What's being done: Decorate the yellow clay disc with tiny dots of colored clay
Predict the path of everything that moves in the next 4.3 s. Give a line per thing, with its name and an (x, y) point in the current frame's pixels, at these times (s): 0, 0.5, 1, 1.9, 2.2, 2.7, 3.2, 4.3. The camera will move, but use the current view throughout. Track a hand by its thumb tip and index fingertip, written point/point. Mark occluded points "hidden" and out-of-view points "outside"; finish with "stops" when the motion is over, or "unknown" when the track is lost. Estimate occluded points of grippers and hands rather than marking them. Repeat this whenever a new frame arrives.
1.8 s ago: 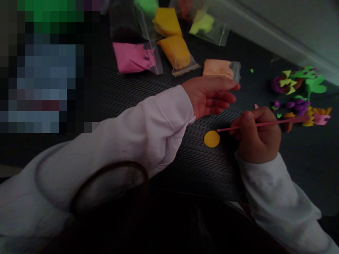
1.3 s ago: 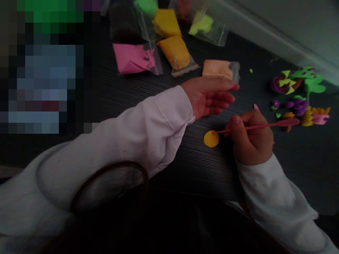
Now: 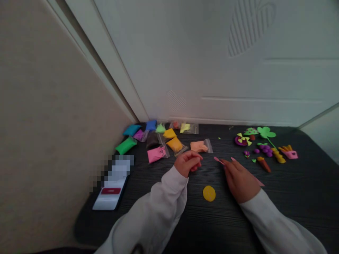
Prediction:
thin pink sculpting tool: (238, 170) (228, 168) (221, 166) stops
bag of light green clay: (160, 128) (160, 128) (172, 134) (204, 150) (203, 155) (203, 155) (206, 150) (203, 156)
left hand: (200, 157)/(200, 158) (163, 137)/(163, 135) (164, 125)/(159, 123) (204, 158)/(204, 147) (202, 161)/(203, 151) (201, 162)/(204, 151) (208, 168)/(205, 162) (203, 164)/(203, 164)
right hand: (225, 170)/(220, 160) (223, 169)/(217, 162) (228, 164)/(221, 158) (230, 156)/(223, 151) (215, 155)/(214, 152) (213, 161)/(211, 156) (211, 164)/(213, 165) (212, 163)/(216, 163)

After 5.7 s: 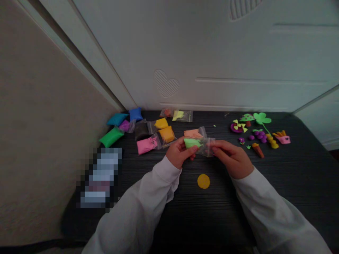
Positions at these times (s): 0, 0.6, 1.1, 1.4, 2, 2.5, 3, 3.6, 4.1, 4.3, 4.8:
bag of light green clay: (198, 145) (198, 146) (200, 149) (197, 145) (192, 141) (190, 143) (189, 142) (188, 145) (188, 142) stops
left hand: (197, 148)/(195, 143) (197, 147)/(196, 144) (199, 152)/(198, 149) (197, 147)/(194, 145) (192, 142)/(189, 140) (192, 145)/(188, 134) (189, 143)/(184, 135) (186, 142)/(182, 135) (193, 150)/(193, 141) (200, 159)/(204, 152) (198, 157)/(203, 153)
right hand: (214, 150)/(207, 145) (209, 153)/(205, 146) (208, 155)/(203, 149) (211, 151)/(208, 149) (227, 150)/(227, 149) (229, 146)/(222, 146) (228, 152)/(233, 152) (214, 149)/(209, 147) (209, 152)/(209, 143) (206, 153)/(205, 143) (207, 156)/(201, 145)

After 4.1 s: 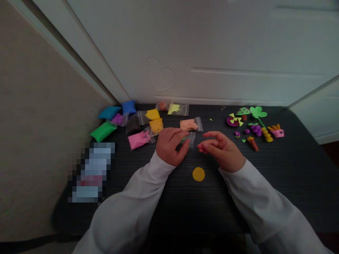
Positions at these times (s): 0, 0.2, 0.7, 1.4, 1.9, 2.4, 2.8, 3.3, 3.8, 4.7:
left hand: (187, 144)/(188, 135) (195, 153)/(199, 145) (193, 151)/(197, 147) (194, 147)/(196, 144) (197, 150)/(198, 149) (197, 150)/(197, 149) stops
right hand: (204, 145)/(204, 136) (201, 146)/(200, 136) (202, 150)/(196, 138) (204, 152)/(200, 148) (204, 152)/(199, 148) (203, 152)/(198, 148) (203, 152)/(198, 148) (203, 152)/(197, 147) (202, 151)/(197, 148) (202, 151)/(199, 150)

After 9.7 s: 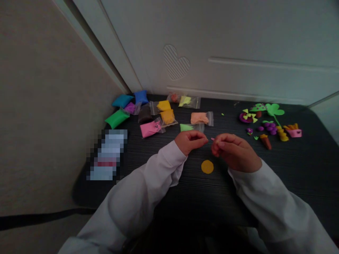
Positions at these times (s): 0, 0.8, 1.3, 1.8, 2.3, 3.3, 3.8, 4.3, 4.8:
left hand: (210, 141)/(206, 142) (208, 139)/(206, 140) (206, 135)/(204, 136) stops
right hand: (218, 144)/(217, 145) (224, 139)/(221, 138) (222, 141)/(225, 144) (220, 144)/(221, 145) (221, 141)/(222, 145) (225, 135)/(224, 143) (223, 138)/(222, 141) (222, 140)/(223, 142) (225, 138)/(225, 141)

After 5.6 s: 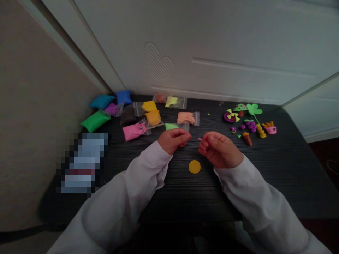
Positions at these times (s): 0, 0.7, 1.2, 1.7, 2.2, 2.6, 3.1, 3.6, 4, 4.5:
right hand: (209, 138)/(206, 138) (205, 144)/(204, 135) (207, 147)/(207, 139) (220, 146)/(222, 139) (213, 142)/(214, 138) (205, 144)/(206, 138) (211, 145)/(210, 142) (202, 160)/(199, 157) (201, 166)/(195, 164) (200, 167)/(197, 163)

